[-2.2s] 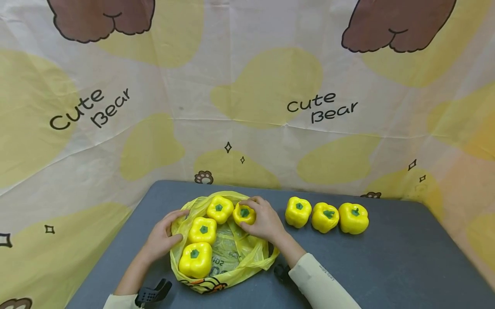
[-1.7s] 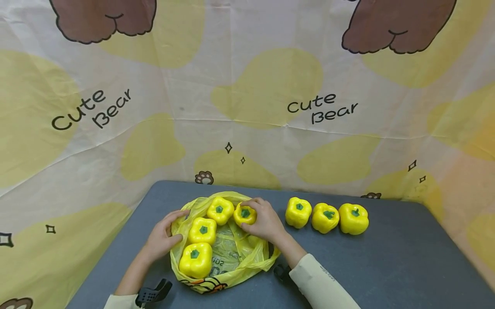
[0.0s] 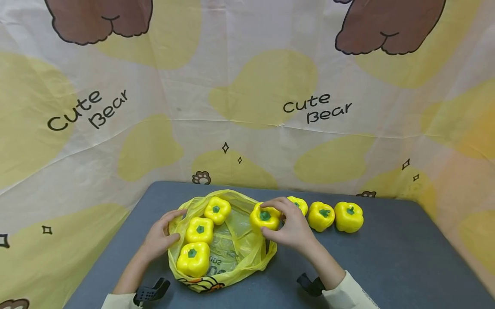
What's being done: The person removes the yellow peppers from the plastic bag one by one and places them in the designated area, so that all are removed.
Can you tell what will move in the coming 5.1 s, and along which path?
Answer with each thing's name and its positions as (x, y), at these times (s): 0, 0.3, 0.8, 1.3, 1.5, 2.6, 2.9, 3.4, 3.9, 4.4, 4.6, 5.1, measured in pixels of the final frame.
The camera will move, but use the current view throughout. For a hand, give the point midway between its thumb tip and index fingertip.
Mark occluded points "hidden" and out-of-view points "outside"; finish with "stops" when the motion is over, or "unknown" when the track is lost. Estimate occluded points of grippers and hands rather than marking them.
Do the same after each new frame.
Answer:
yellow bell pepper: (265, 218) (277, 222) (286, 229) stops
right hand: (258, 220) (271, 223) (282, 228) (284, 233) (284, 234) (282, 234) (282, 234) (281, 234) (279, 225) (260, 214) (250, 211) (233, 202)

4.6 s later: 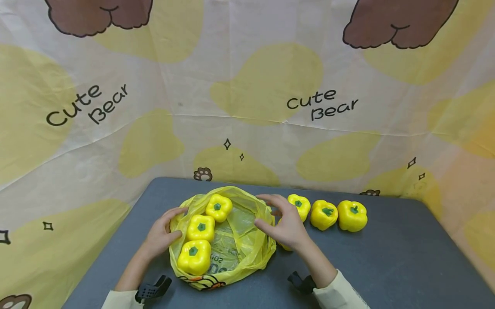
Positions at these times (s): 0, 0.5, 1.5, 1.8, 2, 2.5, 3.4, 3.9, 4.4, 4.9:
yellow bell pepper: (219, 208) (219, 208) (219, 208) (219, 207) (219, 207) (218, 207) (225, 209) (231, 210) (239, 213) (252, 214)
right hand: (252, 210) (234, 201) (213, 204) (212, 205) (213, 205) (212, 206) (219, 206) (225, 207) (233, 210) (248, 212)

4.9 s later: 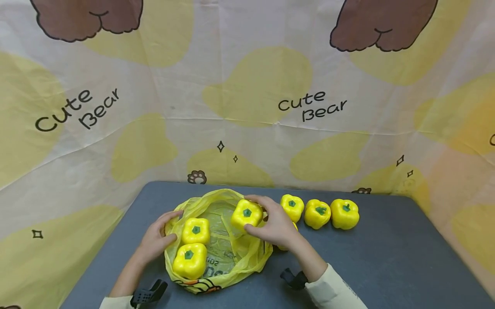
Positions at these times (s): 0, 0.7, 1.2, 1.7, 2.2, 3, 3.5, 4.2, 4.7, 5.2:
yellow bell pepper: (247, 215) (280, 208) (307, 213) (314, 221) (314, 228) (313, 233) stops
right hand: (242, 213) (278, 207) (303, 210) (312, 219) (310, 223) (310, 227) (312, 225) (300, 220) (276, 216) (247, 213)

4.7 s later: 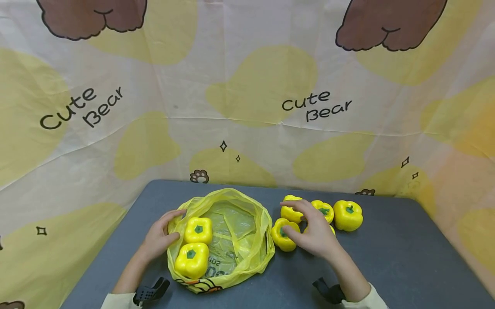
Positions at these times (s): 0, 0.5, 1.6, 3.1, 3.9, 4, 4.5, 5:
yellow bell pepper: (199, 231) (199, 231) (199, 231) (198, 230) (205, 224) (208, 223) (222, 217) (243, 211)
right hand: (279, 217) (249, 213) (201, 222) (197, 226) (207, 217) (209, 216) (224, 212) (245, 207)

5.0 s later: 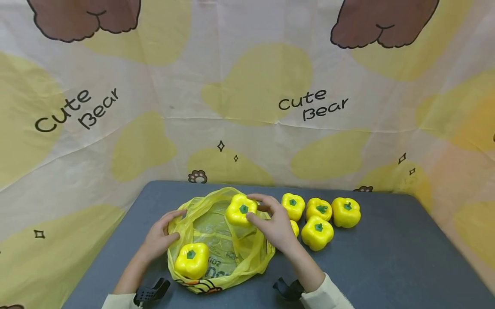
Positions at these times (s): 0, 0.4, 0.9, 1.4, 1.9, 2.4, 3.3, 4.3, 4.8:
yellow bell pepper: (241, 210) (264, 208) (289, 207) (322, 209) (348, 219) (352, 227) (348, 235) stops
right hand: (244, 207) (267, 204) (294, 202) (329, 202) (355, 212) (358, 217) (353, 226) (353, 219) (332, 214)

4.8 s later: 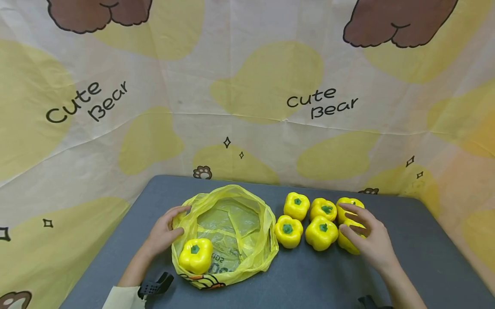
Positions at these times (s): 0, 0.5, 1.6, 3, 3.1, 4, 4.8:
yellow bell pepper: (196, 256) (196, 256) (196, 256) (195, 256) (195, 256) (197, 254) (205, 249)
right hand: (338, 215) (305, 215) (229, 220) (193, 251) (193, 252) (194, 251) (204, 246)

